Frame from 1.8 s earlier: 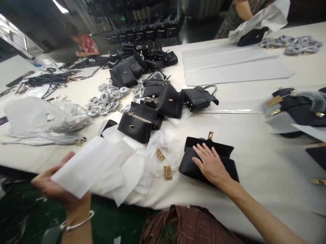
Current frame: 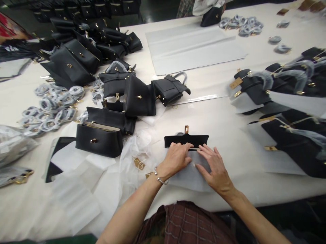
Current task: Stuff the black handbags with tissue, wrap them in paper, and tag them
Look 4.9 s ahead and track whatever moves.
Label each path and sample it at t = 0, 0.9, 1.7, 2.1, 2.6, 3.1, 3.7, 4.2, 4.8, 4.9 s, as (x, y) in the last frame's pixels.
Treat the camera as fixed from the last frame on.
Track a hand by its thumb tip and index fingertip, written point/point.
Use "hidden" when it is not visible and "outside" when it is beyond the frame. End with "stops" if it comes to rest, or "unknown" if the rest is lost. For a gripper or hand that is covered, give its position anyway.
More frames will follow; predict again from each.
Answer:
black handbag with gold clasp: (186, 156) (186, 157) (186, 157) (187, 157) (187, 158) (186, 160) (188, 164) (189, 167) stops
white wrapping sheet: (188, 173) (185, 167) (187, 169) (186, 170) (184, 171) (192, 175) (187, 176) (188, 182) stops
left hand: (190, 158)/(194, 147) (194, 176)/(196, 168) (190, 162)/(189, 163) (187, 164)/(190, 161) (189, 172)/(190, 169) (189, 173)/(193, 167) (188, 170)/(190, 164) (187, 173)/(188, 161) (187, 172)/(183, 161) (187, 172)/(183, 161)
right hand: (198, 164)/(197, 152) (198, 165)/(197, 164) (194, 163)/(193, 160) (190, 164)/(187, 160) (196, 167)/(193, 157) (188, 133)/(188, 130) (190, 159)/(189, 158) (196, 170)/(192, 167) (194, 178)/(190, 173) (194, 178)/(190, 172)

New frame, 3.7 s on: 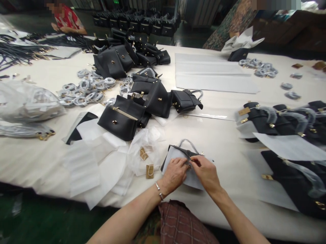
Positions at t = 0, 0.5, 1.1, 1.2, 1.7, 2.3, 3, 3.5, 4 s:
white wrapping sheet: (186, 171) (187, 175) (188, 178) (188, 178) (187, 177) (186, 177) (185, 178) (187, 175) (189, 178)
left hand: (186, 171)/(189, 166) (185, 172)/(188, 162) (184, 172)/(183, 161) (184, 172)/(183, 160) (186, 176)/(191, 172) (188, 180)/(191, 176) (187, 181)/(190, 177) (187, 178)/(188, 175) (185, 179)/(188, 176)
right hand: (191, 160)/(190, 159) (194, 170)/(191, 167) (190, 178)/(187, 173) (191, 178)/(188, 172) (191, 172)/(189, 170) (193, 174)/(188, 169) (192, 174)/(189, 172) (192, 172)/(188, 170) (191, 169)/(194, 176)

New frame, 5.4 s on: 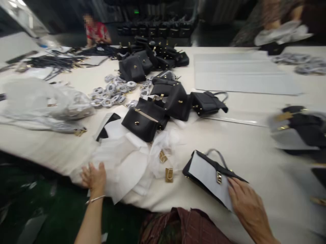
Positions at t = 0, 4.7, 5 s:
black handbag with gold clasp: (214, 178) outside outside
white wrapping sheet: (210, 179) outside outside
brown hang tag with string: (169, 175) (174, 191) outside
left hand: (103, 160)/(94, 160) (183, 195)/(182, 194) outside
right hand: (231, 191)/(230, 181) outside outside

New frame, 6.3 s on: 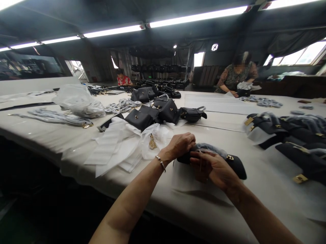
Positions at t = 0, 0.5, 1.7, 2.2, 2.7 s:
black handbag with gold clasp: (211, 164) (211, 166) (217, 166) (209, 165) (204, 162)
brown hang tag with string: (202, 169) (199, 171) (187, 153) (180, 145) (191, 145)
left hand: (192, 143)/(195, 145) (190, 145)/(188, 147) (188, 162)/(186, 152) (173, 142)/(172, 144) (184, 139)/(185, 137)
right hand: (196, 154)/(198, 152) (192, 167)/(190, 168) (193, 157)/(187, 163) (215, 158)/(212, 152) (212, 155)/(210, 148)

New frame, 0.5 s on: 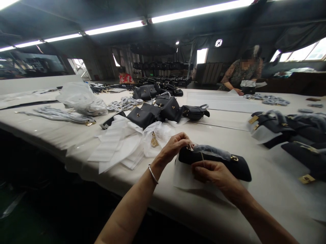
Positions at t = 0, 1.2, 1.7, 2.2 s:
black handbag with gold clasp: (214, 165) (220, 164) (212, 163) (206, 160)
brown hang tag with string: (201, 169) (189, 151) (182, 143) (193, 143)
left hand: (192, 143)/(190, 145) (190, 160)/(188, 150) (174, 140)/(174, 142) (186, 137)/(187, 135)
right hand: (194, 165)/(192, 166) (195, 155)/(189, 161) (217, 156)/(214, 150) (214, 153)/(213, 146)

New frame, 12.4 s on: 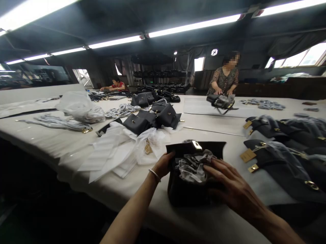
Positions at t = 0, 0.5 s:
black handbag with gold clasp: (194, 175) (205, 179)
crumpled tissue stuffing: (194, 167) (205, 179)
left hand: (177, 149)/(179, 154) (198, 176)/(197, 162)
right hand: (211, 184)/(206, 166) (206, 186)/(211, 187)

